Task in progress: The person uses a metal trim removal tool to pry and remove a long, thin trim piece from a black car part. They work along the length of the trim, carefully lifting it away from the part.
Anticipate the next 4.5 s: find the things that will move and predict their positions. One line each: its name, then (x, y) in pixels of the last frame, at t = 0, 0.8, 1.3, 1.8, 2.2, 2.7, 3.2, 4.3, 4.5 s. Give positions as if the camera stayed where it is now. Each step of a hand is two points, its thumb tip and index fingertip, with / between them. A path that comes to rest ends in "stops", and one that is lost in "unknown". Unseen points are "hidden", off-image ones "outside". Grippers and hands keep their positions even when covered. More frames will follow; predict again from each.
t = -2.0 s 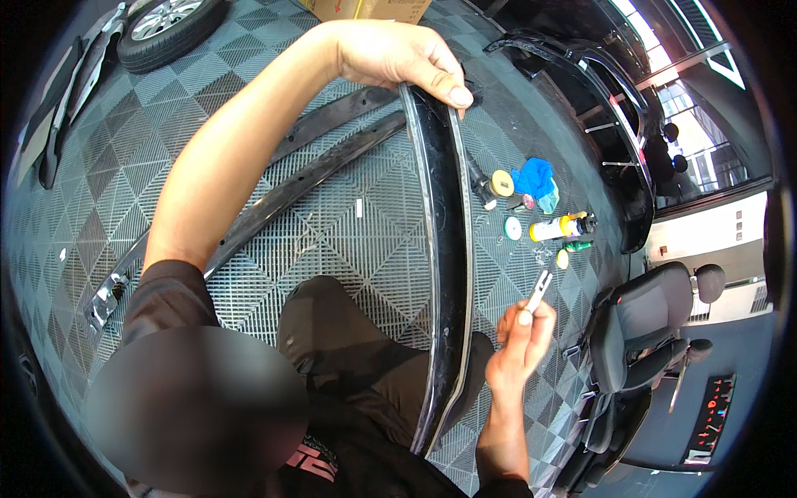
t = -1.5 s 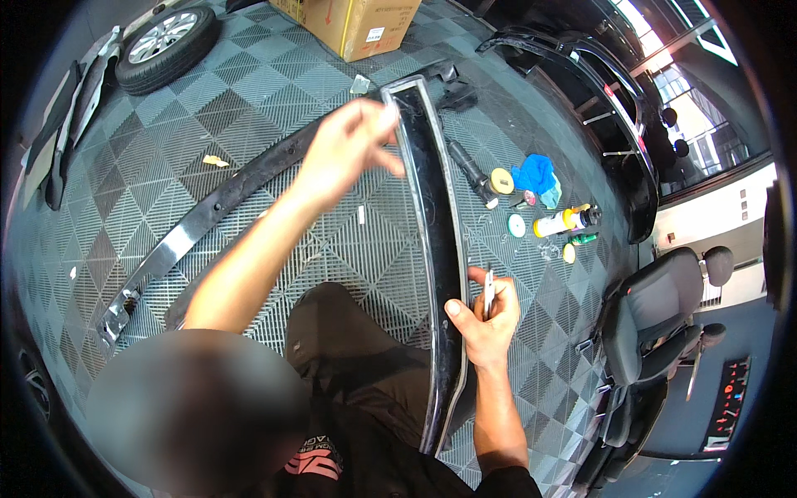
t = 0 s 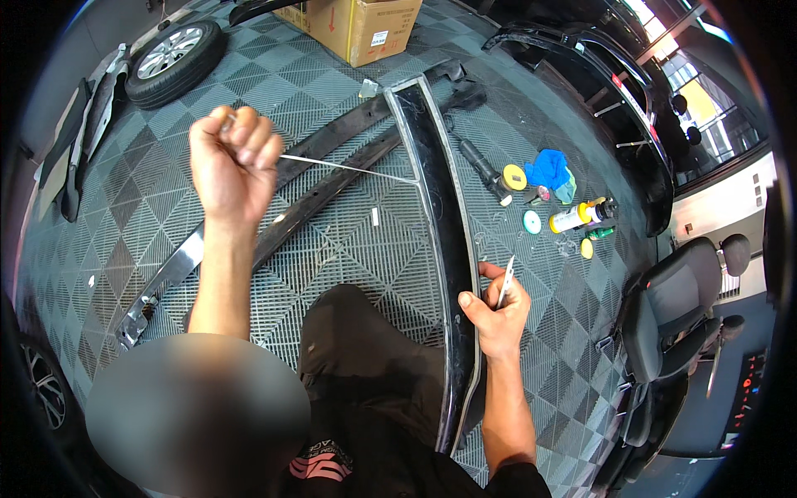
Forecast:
silver metal blade tool: (506, 284) (498, 283) (505, 278) (495, 281) (507, 279) (503, 287) (502, 198) (447, 150) (450, 149)
thin gray adhesive strip: (342, 167) (382, 153) hidden hidden hidden hidden hidden hidden hidden
left hand: (219, 109)/(223, 136) (375, 156)/(365, 159) (174, 60)/(174, 78) (374, 230)/(372, 224) (478, 233)/(469, 226) (362, 100)/(440, 83) (370, 111)/(447, 106) (449, 179)/(485, 170) (450, 180)/(486, 169)
right hand: (459, 295)/(490, 306) (451, 296)/(469, 275) (461, 289)/(478, 268) (449, 298)/(468, 282) (459, 291)/(486, 269) (471, 299)/(485, 270) (448, 227)/(490, 196) (462, 193)/(469, 158) (463, 194)/(469, 161)

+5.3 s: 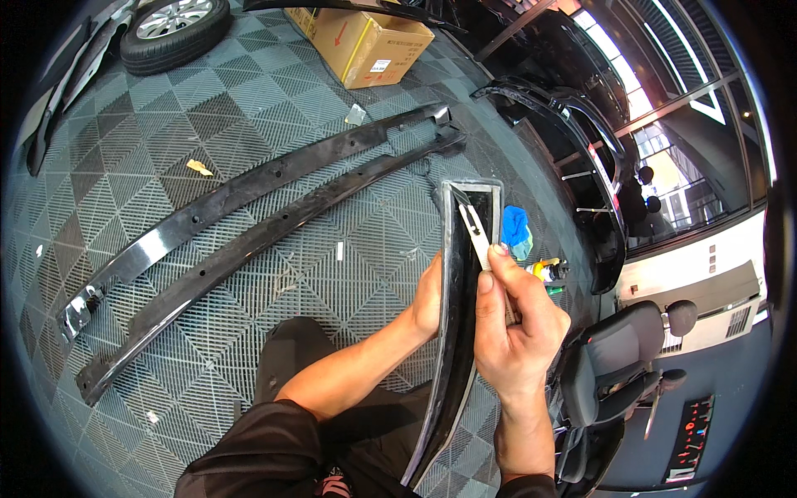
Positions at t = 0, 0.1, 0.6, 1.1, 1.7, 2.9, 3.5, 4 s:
silver metal blade tool: (479, 243) (480, 244) (474, 253) (482, 259) (484, 255) (480, 262) (479, 276) (476, 288)
left hand: (471, 274)/(491, 251) (472, 273)/(493, 253) (465, 277)/(489, 259) (464, 286)/(484, 259) (465, 282)/(485, 259) (469, 285)/(495, 266) (466, 310)/(486, 266) (464, 305)/(476, 264)
right hand: (489, 280)/(496, 254) (489, 281)/(495, 256) (478, 294)/(488, 271) (484, 301)/(496, 279) (482, 301)/(495, 277) (483, 306)/(494, 281) (480, 322)/(492, 296) (477, 329)/(490, 305)

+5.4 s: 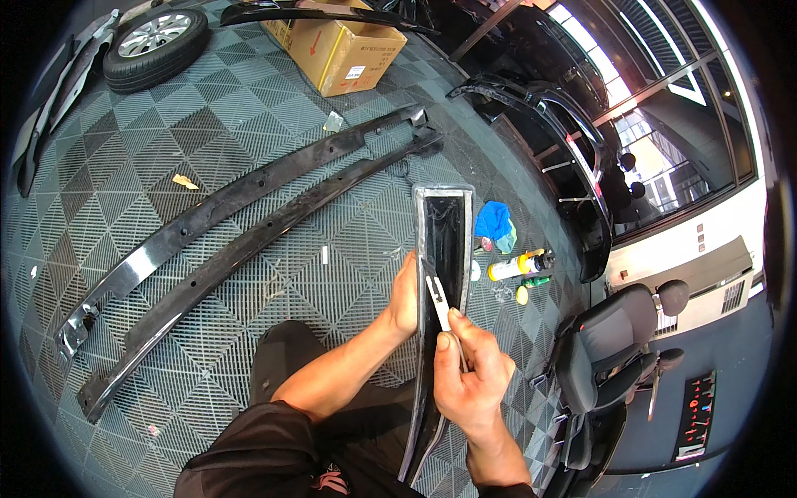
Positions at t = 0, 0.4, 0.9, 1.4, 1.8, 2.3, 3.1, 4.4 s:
long glossy black car trim panel: (432, 324) (431, 324) (441, 323) (445, 323) (444, 321) (442, 324) (438, 326) (401, 337)
silver metal blade tool: (441, 306) (442, 319) (463, 249) (463, 249) (458, 249) (455, 268) (448, 301) (480, 315)
left hand: (417, 248)/(460, 258) (428, 250)/(452, 267) (429, 258)/(472, 251) (435, 256)/(475, 252) (437, 255)/(476, 253) (447, 290)/(465, 254) (439, 252)/(450, 271) (374, 253)/(338, 262)
right hand: (442, 337)/(454, 316) (448, 350)/(460, 331) (466, 293)/(477, 267) (467, 288)/(476, 265) (466, 288)/(473, 265) (466, 303)/(474, 280) (450, 336)/(461, 314) (413, 347)/(440, 315)

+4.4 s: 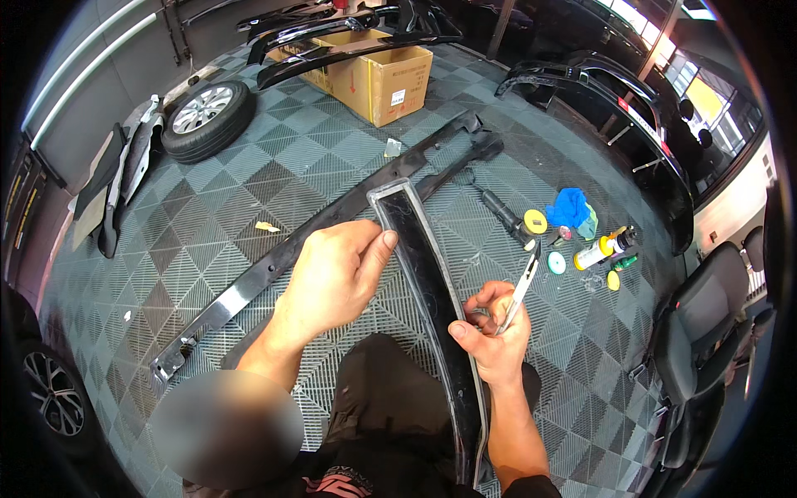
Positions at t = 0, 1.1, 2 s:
long glossy black car trim panel: (443, 317) (449, 307) (471, 306)
left hand: (395, 240)/(370, 253) (373, 265)/(354, 281) (369, 163)/(462, 167)
right hand: (452, 325)/(483, 294) (453, 319)/(486, 305) (480, 323)/(512, 315)

